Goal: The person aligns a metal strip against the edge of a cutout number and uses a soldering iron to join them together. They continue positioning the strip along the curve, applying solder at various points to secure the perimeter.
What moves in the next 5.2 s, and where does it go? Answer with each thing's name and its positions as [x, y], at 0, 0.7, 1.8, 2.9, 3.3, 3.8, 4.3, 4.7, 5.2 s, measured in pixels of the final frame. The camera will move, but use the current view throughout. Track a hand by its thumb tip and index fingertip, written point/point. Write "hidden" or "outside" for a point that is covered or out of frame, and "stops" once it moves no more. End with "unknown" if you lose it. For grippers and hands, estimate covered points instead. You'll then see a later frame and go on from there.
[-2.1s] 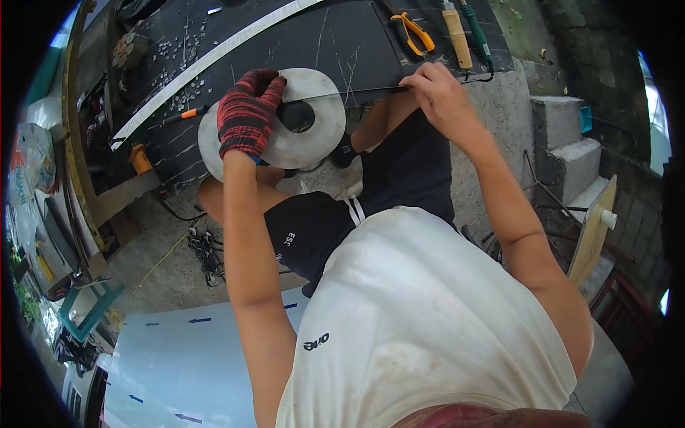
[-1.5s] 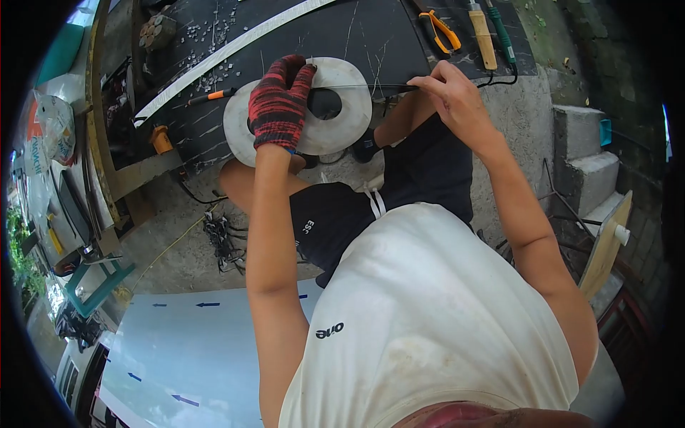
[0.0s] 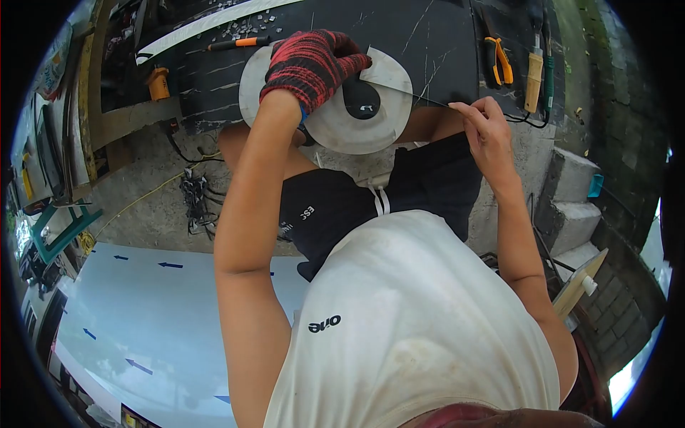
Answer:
thin flexible metal edging strip: [405, 93] [387, 85] [378, 82] stops
right hand: [468, 121]/[456, 105] [431, 106]/[408, 86] [416, 103]/[395, 80] stops

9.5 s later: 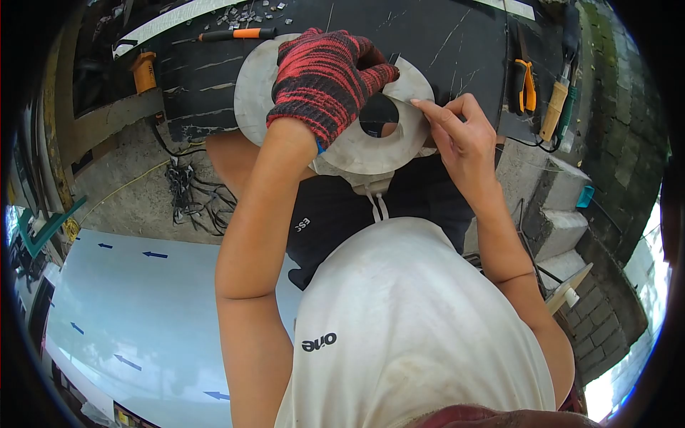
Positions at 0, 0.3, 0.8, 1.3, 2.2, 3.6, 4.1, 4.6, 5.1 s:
thin flexible metal edging strip: [400, 100] [400, 100] [400, 100] [409, 104] stops
right hand: [437, 127]/[419, 100] [437, 127]/[420, 100] [436, 125]/[420, 100] [435, 90]/[408, 63] [436, 94]/[402, 59] [437, 91]/[407, 62] [451, 57]/[435, 32] outside [273, 2]/outside

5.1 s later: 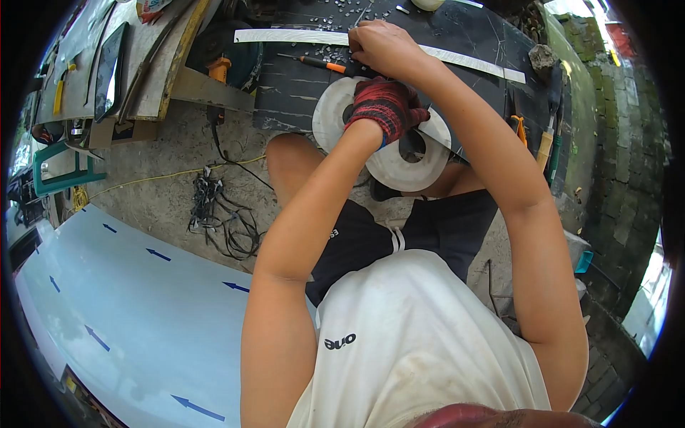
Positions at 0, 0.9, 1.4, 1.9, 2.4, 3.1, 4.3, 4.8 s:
thin flexible metal edging strip: [437, 141] [438, 144] [447, 150] [445, 151] [445, 151] [447, 151] [429, 141] [435, 144]
small flat metal flux applicator: hidden hidden hidden outside outside [504, 90] [464, 130] [469, 133]
right hand: [357, 52]/[357, 47] [438, 121]/[441, 110] [488, 54]/[496, 44] [466, 2]/outside [472, 0]/[472, 1] [522, 102]/[520, 94] [481, 153]/[479, 146] [486, 151]/[485, 142]

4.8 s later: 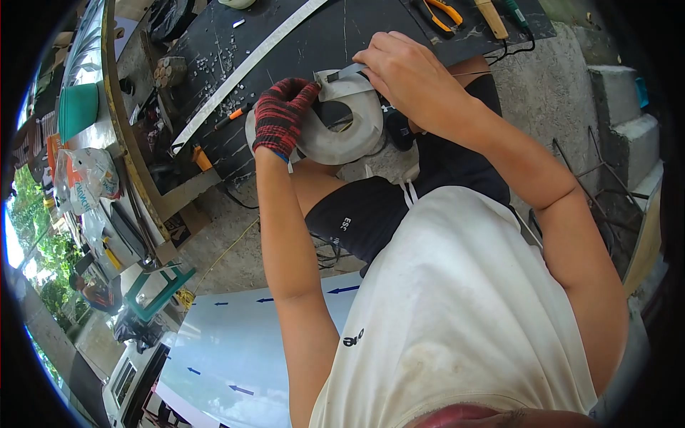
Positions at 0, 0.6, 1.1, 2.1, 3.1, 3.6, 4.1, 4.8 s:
thin flexible metal edging strip: [359, 93] [358, 93] [371, 90] stops
large soldering iron with wooden handle: [487, 10] [487, 10] [487, 10] outside [551, 15] hidden hidden [504, 96]
small flat metal flux applicator: [345, 73] [340, 73] outside outside outside outside outside hidden
right hand: [377, 71]/[370, 63] [379, 72]/[365, 64] outside outside [559, 40]/[553, 28] unknown

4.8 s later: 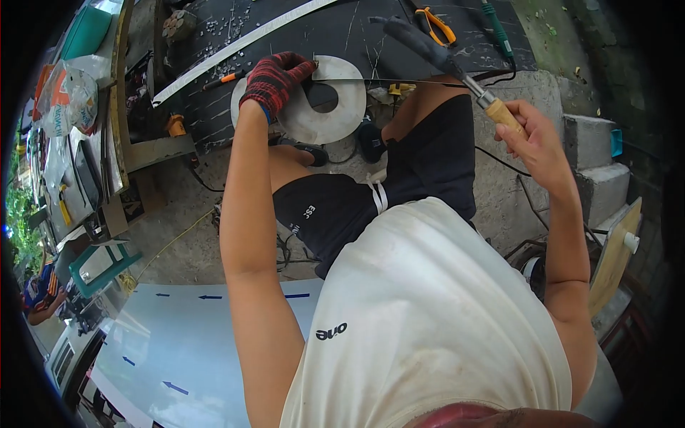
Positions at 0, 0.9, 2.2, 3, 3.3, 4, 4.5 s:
thin flexible metal edging strip: [362, 79] [348, 82] [340, 81] [337, 81] [337, 82] [328, 80] [326, 81]
large soldering iron with wooden handle: [484, 97] [420, 99] [413, 100] [405, 103] stops
right hand: [498, 125]/[496, 110] [444, 126]/[444, 115] [435, 127]/[438, 122] [428, 131]/[436, 128] [424, 134]/[438, 141] [425, 135]/[431, 135] [427, 137]/[434, 136]

